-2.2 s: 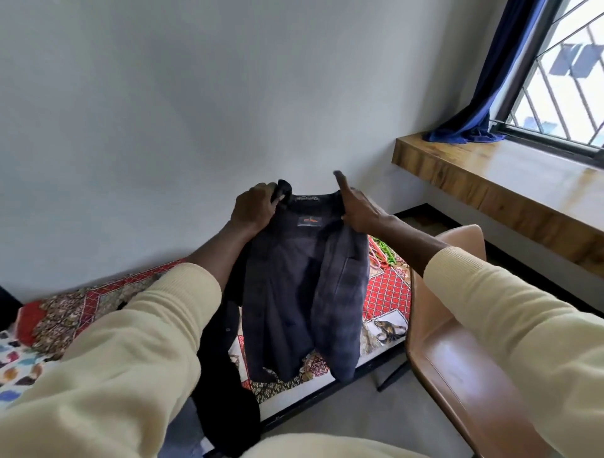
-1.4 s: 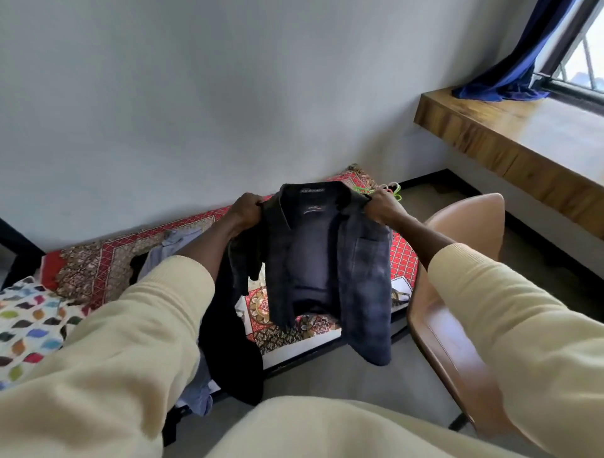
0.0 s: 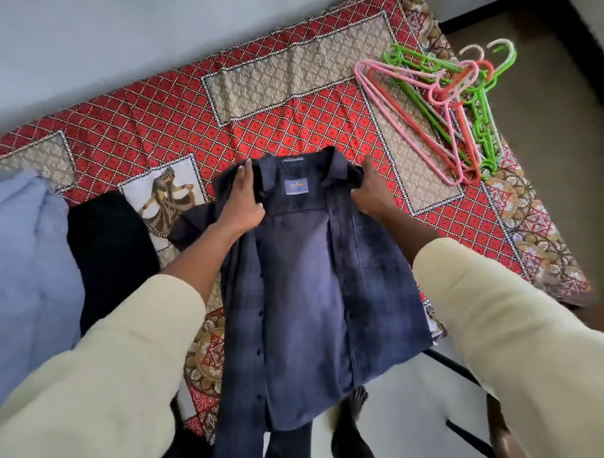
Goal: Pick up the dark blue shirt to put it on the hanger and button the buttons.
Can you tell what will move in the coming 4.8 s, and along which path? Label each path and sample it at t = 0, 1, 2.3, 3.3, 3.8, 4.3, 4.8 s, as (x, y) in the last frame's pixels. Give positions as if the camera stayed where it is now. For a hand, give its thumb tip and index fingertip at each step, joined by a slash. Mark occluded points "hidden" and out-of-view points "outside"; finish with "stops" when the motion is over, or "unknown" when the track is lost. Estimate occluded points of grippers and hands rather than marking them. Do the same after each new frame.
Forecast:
dark blue plaid shirt: (307, 283) (308, 271) (308, 271) (302, 276) (296, 286) (303, 289) (308, 283)
pink plastic hanger: (429, 104) (433, 98) (326, 196) (338, 192) (278, 185) (288, 192) (278, 180)
left hand: (258, 205)/(245, 164) (400, 168)/(404, 135) (249, 224)/(252, 223) (224, 197)/(227, 197) (251, 209)/(251, 207) (280, 184)/(270, 178) (267, 176)/(262, 176)
right hand: (358, 195)/(367, 161) (462, 155)/(463, 150) (338, 187)/(344, 203) (351, 184)/(353, 192) (277, 171)/(278, 178) (313, 182)/(313, 182) (367, 179)/(353, 160)

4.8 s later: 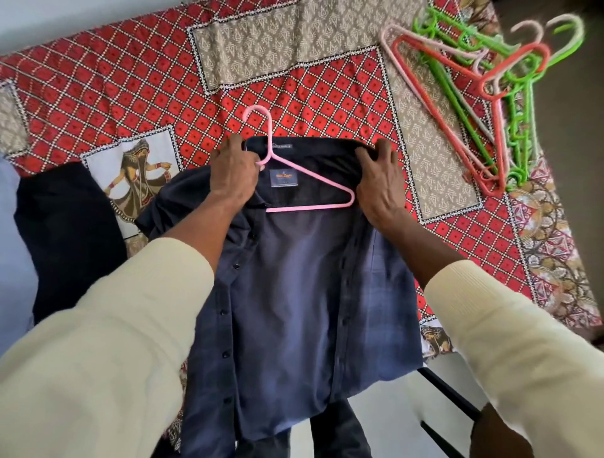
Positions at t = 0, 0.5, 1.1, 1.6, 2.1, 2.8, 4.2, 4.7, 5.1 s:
dark blue plaid shirt: (294, 288) (285, 279) (291, 260) (296, 294) (301, 299) (293, 291) (292, 281) stops
pink plastic hanger: (272, 165) (281, 155) (283, 161) stops
left hand: (258, 161)/(253, 160) (265, 165)/(257, 147) (238, 378)/(220, 377) (265, 426)/(256, 441) (288, 406)/(288, 393) (265, 228)/(273, 214) (284, 206)/(284, 205) (283, 198)/(280, 197) (286, 205)/(283, 201)
right hand: (376, 179)/(362, 154) (327, 186)/(348, 160) (313, 353)/(329, 348) (341, 380)/(345, 364) (339, 392)/(339, 395) (309, 226)/(319, 237) (289, 218)/(296, 215) (288, 217)/(295, 212) (296, 212)/(293, 211)

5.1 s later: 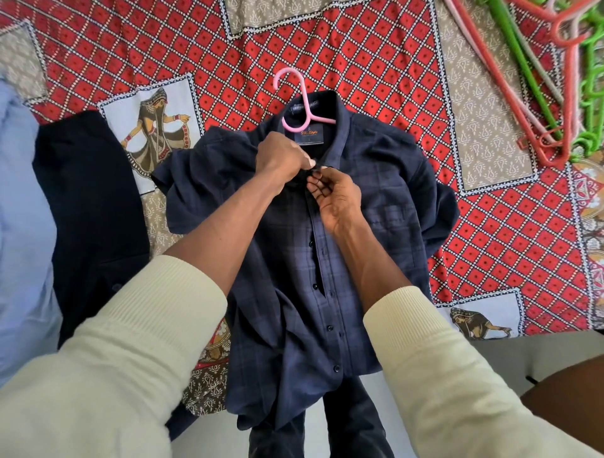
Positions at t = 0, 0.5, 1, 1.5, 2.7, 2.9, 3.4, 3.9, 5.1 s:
left hand: (310, 164)/(308, 160) (317, 162)/(304, 164) (307, 164)/(306, 164) (306, 143)/(307, 122) (314, 195)/(314, 196) (311, 203)/(315, 201) (316, 199)/(318, 197) (314, 203)/(316, 199) (306, 193)/(309, 199)
right hand: (321, 173)/(318, 171) (311, 168)/(309, 172) (316, 169)/(312, 174) (341, 165)/(332, 160) (333, 203)/(334, 199) (324, 208)/(321, 205) (322, 209)/(321, 206) (320, 209)/(319, 206) (335, 198)/(326, 197)

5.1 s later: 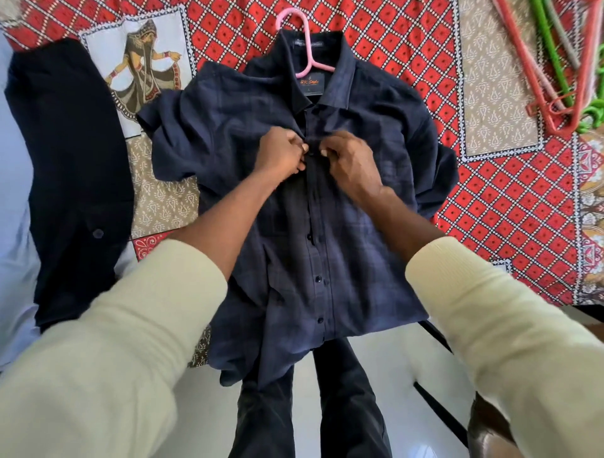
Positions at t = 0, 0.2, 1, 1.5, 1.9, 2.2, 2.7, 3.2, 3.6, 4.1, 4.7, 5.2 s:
dark blue plaid shirt: (310, 198) (311, 199) (315, 198) (316, 196) (316, 195) (313, 194) (312, 197) (308, 221) (289, 233) (289, 241) (301, 242) (301, 220)
left hand: (303, 149)/(305, 154) (286, 173)/(293, 164) (315, 198)/(309, 192) (311, 204)/(315, 202) (311, 204)/(316, 202) (315, 198)/(314, 204) (303, 190)/(303, 201) (253, 308)/(222, 301) (161, 349)/(164, 337) (222, 376)/(202, 361) (292, 279)/(307, 271) (309, 253)/(309, 248)
right hand: (333, 155)/(323, 154) (336, 174)/(334, 175) (325, 202)/(326, 205) (319, 207)/(317, 205) (323, 207)/(318, 209) (318, 203)/(312, 208) (330, 199)/(321, 199) (307, 316)/(319, 323) (303, 336)/(306, 335) (309, 352)/(316, 340) (341, 289)/(340, 284) (324, 258)/(323, 253)

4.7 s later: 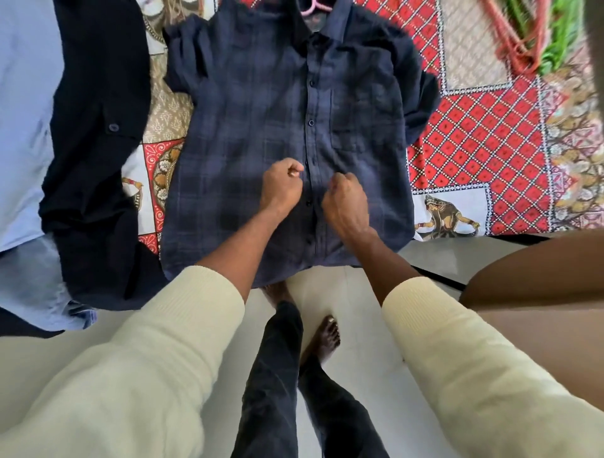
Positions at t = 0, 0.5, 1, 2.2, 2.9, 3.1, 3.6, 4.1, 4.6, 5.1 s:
left hand: (290, 179)/(303, 174) (306, 166)/(306, 162) (307, 162)/(307, 161) (310, 160)/(311, 162) (303, 160)/(303, 159) (301, 155)/(299, 146) (300, 209)/(304, 205) (309, 202)/(312, 205) stops
right hand: (334, 191)/(333, 191) (319, 167)/(319, 166) (317, 164)/(315, 161) (313, 164)/(315, 170) (316, 165)/(313, 166) (328, 166)/(322, 162) (324, 204)/(325, 204) (320, 207)/(321, 206) (317, 209)/(315, 204) (313, 208)/(315, 212)

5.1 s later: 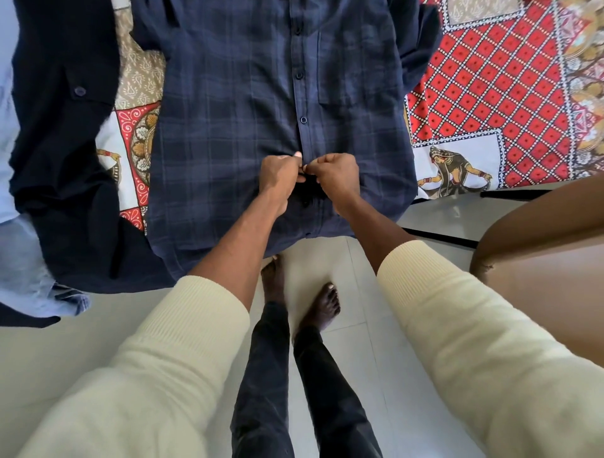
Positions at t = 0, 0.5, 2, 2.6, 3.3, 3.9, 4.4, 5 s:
dark blue plaid shirt: (288, 87) (288, 88) (285, 96) (285, 97) (283, 98) (285, 99) (286, 106) (284, 120)
left hand: (301, 158)/(306, 165) (299, 166)/(303, 176) (306, 210)/(302, 204) (303, 212)/(308, 213) (301, 208)/(306, 214) (298, 204)/(297, 216) (284, 246)/(289, 234) (297, 236)/(300, 234)
right hand: (307, 169)/(309, 173) (308, 166)/(310, 171) (327, 212)/(324, 210) (314, 215)/(309, 216) (312, 212)/(309, 219) (313, 213)/(307, 208) (301, 238)/(317, 239) (299, 220)/(318, 223)

